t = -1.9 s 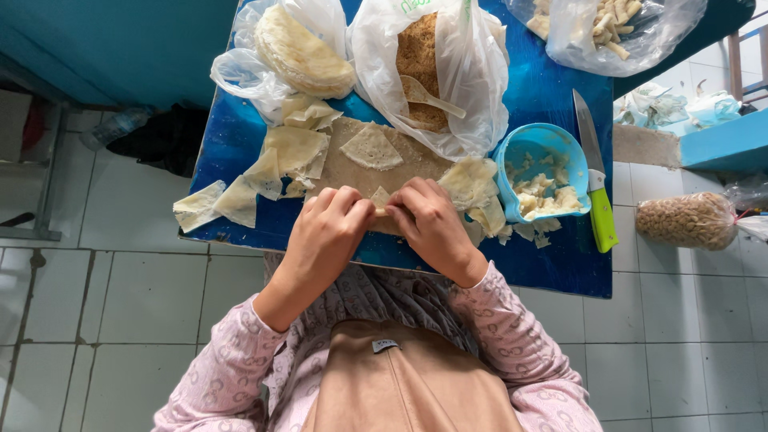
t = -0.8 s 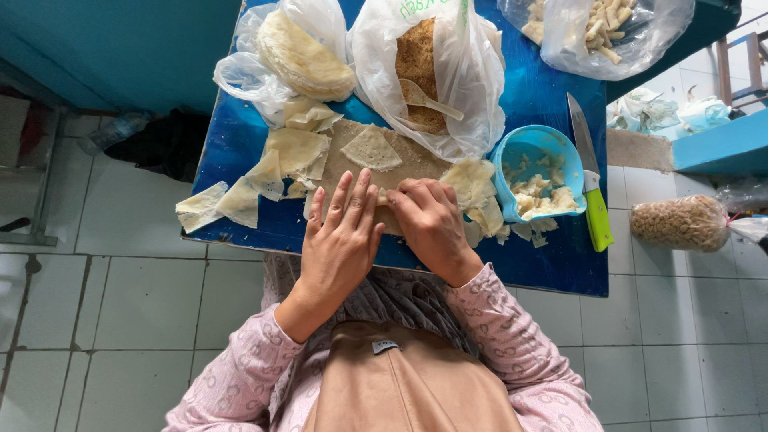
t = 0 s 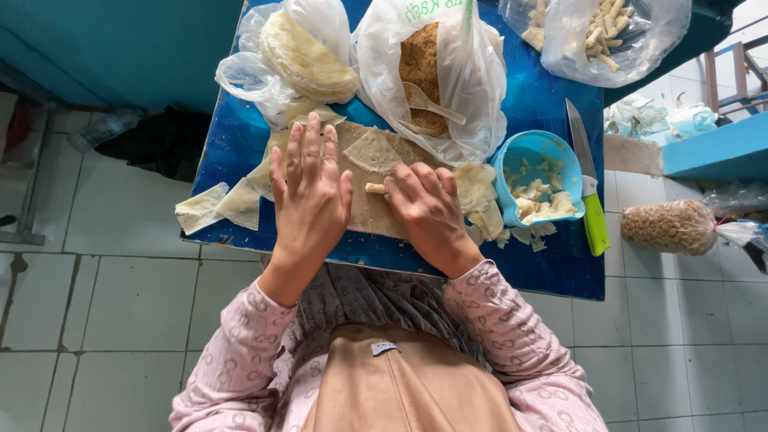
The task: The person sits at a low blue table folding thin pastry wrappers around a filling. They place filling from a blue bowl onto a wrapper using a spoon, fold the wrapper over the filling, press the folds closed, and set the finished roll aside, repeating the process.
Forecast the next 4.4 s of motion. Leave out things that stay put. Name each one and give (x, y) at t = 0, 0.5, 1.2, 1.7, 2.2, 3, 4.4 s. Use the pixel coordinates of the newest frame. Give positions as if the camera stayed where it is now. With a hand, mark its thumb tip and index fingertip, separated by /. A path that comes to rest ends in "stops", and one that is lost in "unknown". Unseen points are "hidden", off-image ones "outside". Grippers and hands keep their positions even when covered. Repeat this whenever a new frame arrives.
small rolled pastry: (379, 188) (731, 14) hidden hidden hidden hidden hidden
triangular pastry wrapper for a roll: (372, 151) (372, 151) (379, 149) (375, 195) stops
translucent plastic spoon: (431, 103) (431, 103) (431, 103) (427, 103) (447, 106) (436, 115) (419, 152)
left hand: (347, 173)/(329, 130) (355, 150)/(346, 144) (363, 142)/(358, 139) (347, 189)/(345, 177) (355, 193)/(355, 177) (353, 194)/(349, 170) (355, 186)/(342, 160)
right hand: (392, 202)/(389, 180) (715, 32)/(738, 17) (399, 169)/(398, 165) (452, 114)/(463, 108) (464, 108)/(467, 111) (461, 113)/(456, 116) (447, 184)/(441, 177)

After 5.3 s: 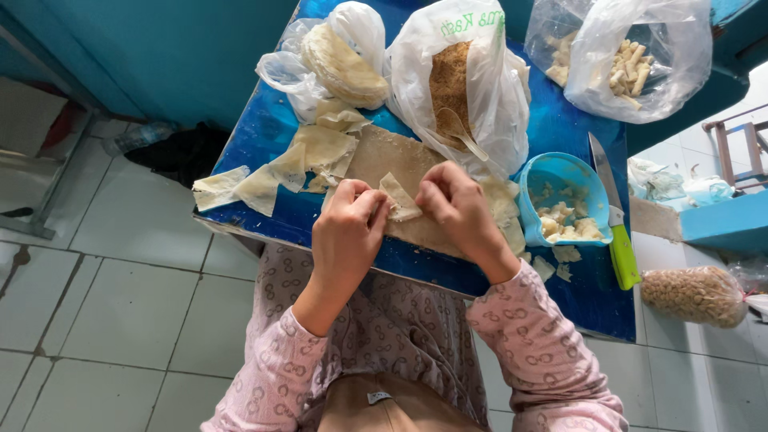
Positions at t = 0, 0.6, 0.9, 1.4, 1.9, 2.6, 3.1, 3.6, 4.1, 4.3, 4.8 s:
triangular pastry wrapper for a roll: (398, 199) (398, 198) (393, 193) (392, 194) (391, 192) (385, 191) (386, 188) (379, 189) (379, 191) (379, 192) (383, 204)
left hand: (389, 203)/(384, 199) (388, 205)/(382, 202) (387, 204)/(381, 198) (389, 205)/(387, 205) (389, 198)/(382, 194) (378, 199)/(372, 197) (372, 199)/(374, 196) (370, 196)/(374, 168) (368, 204)/(378, 184) (368, 202)/(371, 195) (366, 228)/(374, 200)
right hand: (419, 191)/(422, 190) (423, 199)/(419, 187) (400, 203)/(403, 184) (404, 215)/(398, 205) (399, 204)/(403, 200) (394, 202)/(398, 197) (393, 203)/(394, 198) (382, 205)/(387, 199) (385, 203)/(384, 195) (384, 202)/(385, 199) (391, 220)/(389, 206)

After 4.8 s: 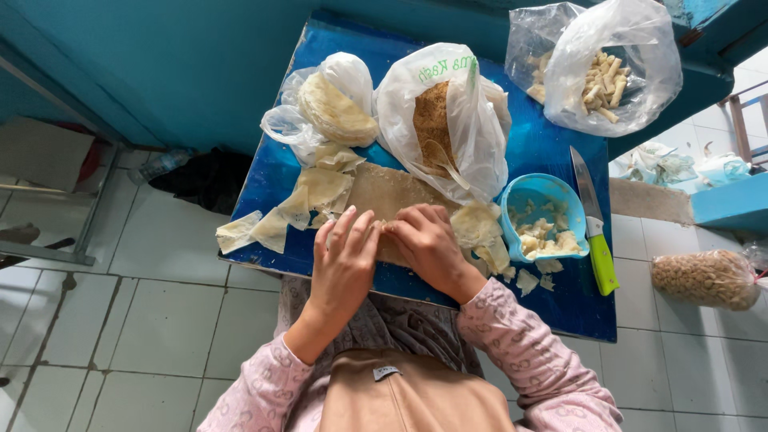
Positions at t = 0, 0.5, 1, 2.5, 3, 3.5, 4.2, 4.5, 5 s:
triangular pastry wrapper for a roll: (383, 226) (378, 219) (684, 86) hidden hidden hidden hidden hidden hidden
small stack of pastry wrappers: (324, 188) (324, 188) (324, 188) (324, 188) (324, 188) (324, 188) (352, 163) (336, 212) (335, 235)
left hand: (370, 246)/(375, 221) (350, 236)/(342, 198) (339, 230)/(313, 200) (257, 199)/(238, 200) (297, 194)/(257, 169) (313, 210)/(283, 186) (297, 217)/(277, 191) (309, 206)/(330, 183) (332, 215)/(336, 192)
right hand: (392, 237)/(389, 225) (381, 226)/(381, 213) (686, 102)/(690, 92) (342, 393)/(344, 379) (322, 361)/(318, 349) (361, 200)/(356, 193) (357, 163)/(356, 156) (340, 238)/(346, 231) (400, 188)/(395, 185)

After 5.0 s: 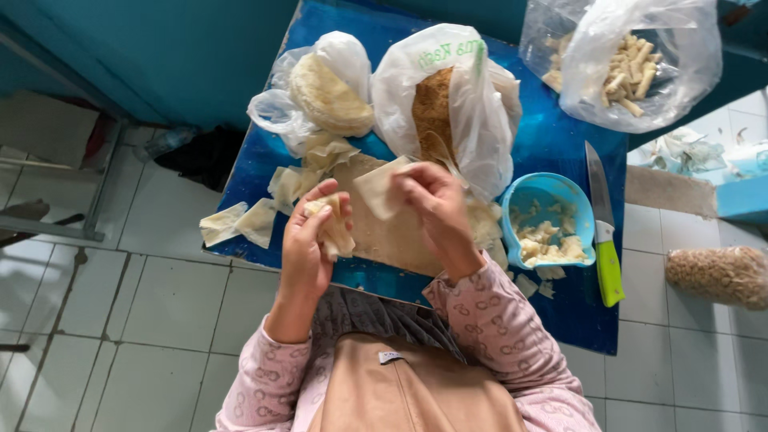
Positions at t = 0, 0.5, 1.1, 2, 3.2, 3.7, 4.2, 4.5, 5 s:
small stack of pastry wrappers: (330, 226) (381, 219) (364, 201) (360, 198) (352, 219) (352, 201) (370, 207) (385, 195) (391, 196)
thin triangular pastry wrapper: (382, 188) (360, 177) stops
torn pastry wrapper scrap: hidden hidden hidden hidden hidden hidden (373, 251) (397, 286) (397, 286)
left hand: (328, 205)/(333, 181) (388, 221)/(397, 215) (375, 194)/(368, 193) (337, 188)/(359, 164) (371, 210)/(367, 204) (370, 195)/(360, 186) (353, 208)/(365, 176) (367, 209)/(362, 188) (383, 206)/(382, 190)
right hand: (399, 179)/(395, 174) (424, 205)/(414, 186) (394, 186)/(406, 132) (372, 208)/(372, 205) (406, 203)/(405, 196) (396, 200)/(396, 193) (380, 213)/(379, 208) (397, 195)/(395, 192) (397, 198)/(395, 194)

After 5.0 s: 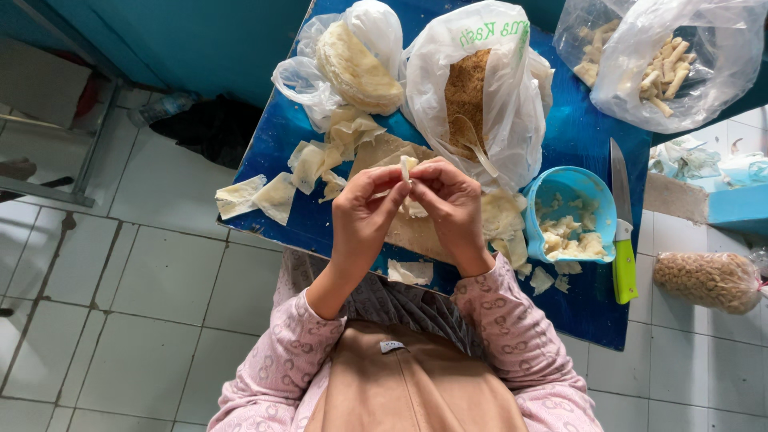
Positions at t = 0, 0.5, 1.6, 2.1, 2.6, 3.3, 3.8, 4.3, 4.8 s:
small stack of pastry wrappers: (409, 180) (402, 182) (405, 206) (396, 202) stops
torn pastry wrapper scrap: (410, 272) (410, 272) (410, 272) (410, 272) (404, 256) (417, 221) (466, 200) stops
pale pastry wrapper piece: hidden hidden hidden hidden (292, 228) (351, 254) (375, 241) (398, 235) (412, 227)
left hand: (402, 190)/(401, 173) (387, 177)/(388, 172) (390, 204)/(387, 199) (388, 200)/(377, 189) (255, 202)/(294, 170) (350, 215)/(374, 209) (334, 212)/(376, 181) (384, 238)/(378, 207) (370, 233)/(364, 210)
right hand: (414, 183)/(413, 178) (419, 179)/(413, 174) (422, 200)/(422, 196) (413, 196)/(418, 188) (410, 257)/(409, 251) (424, 205)/(433, 192) (378, 265)/(383, 245) (414, 239)/(411, 208) (420, 225)/(430, 192)

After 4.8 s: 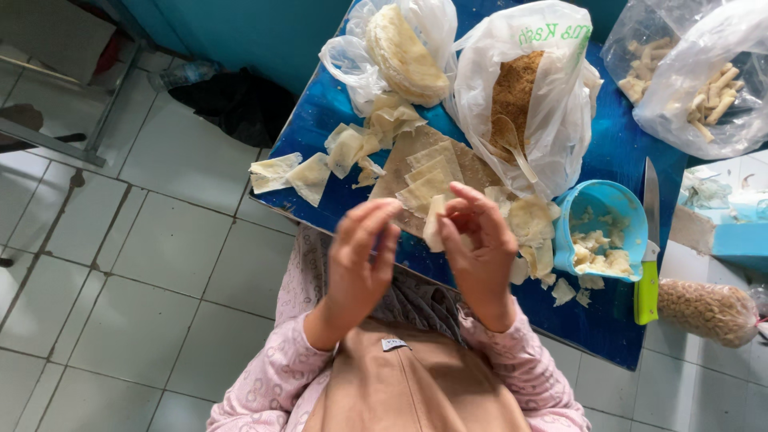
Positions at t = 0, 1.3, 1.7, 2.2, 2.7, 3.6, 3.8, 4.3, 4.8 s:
pale pastry wrapper piece: (436, 223) (401, 242) (462, 244) (476, 206) (490, 271) (523, 273) (471, 171) hidden hidden
thin pastry wrapper piece: hidden hidden hidden hidden (516, 218) (516, 218) (516, 218) (505, 216) (469, 244)
left hand: (396, 224)/(395, 200) (388, 232)/(389, 222) (347, 145)/(343, 137) (344, 144)/(343, 118) (417, 174)/(408, 141) (397, 159)/(406, 123) (386, 150)/(383, 122) (444, 216)/(449, 209) (449, 237)/(458, 226)
right hand: (444, 223)/(459, 190) (411, 231)/(409, 228) (479, 234)/(478, 226) (502, 206)/(502, 183) (510, 273)/(516, 254) (532, 268)/(555, 254) (439, 192)/(452, 172) (492, 221)/(498, 218) (482, 244)/(482, 228)

